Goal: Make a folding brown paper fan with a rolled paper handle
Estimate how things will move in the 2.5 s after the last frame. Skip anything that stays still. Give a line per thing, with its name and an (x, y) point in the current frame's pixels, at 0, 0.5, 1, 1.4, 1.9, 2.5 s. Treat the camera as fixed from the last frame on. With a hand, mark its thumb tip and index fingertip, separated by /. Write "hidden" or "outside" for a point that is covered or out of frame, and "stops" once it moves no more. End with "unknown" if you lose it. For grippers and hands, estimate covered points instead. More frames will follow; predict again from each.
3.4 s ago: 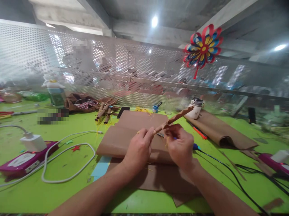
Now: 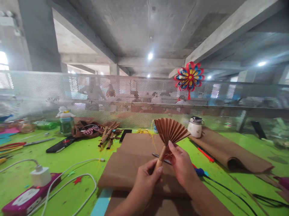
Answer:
brown pleated paper fan with rolled handle: (168, 137) (159, 134) (162, 137) (169, 140) (166, 137) (165, 136)
left hand: (166, 168)/(165, 162) (160, 160)/(160, 158) (157, 164)/(155, 155) (160, 169)/(160, 159) (162, 166)/(161, 158) (162, 164)/(160, 156)
right hand: (169, 143)/(166, 148) (166, 145)/(165, 152) (177, 139)/(178, 137) (183, 134)/(183, 131) (182, 136)/(182, 137) (180, 137)/(181, 138)

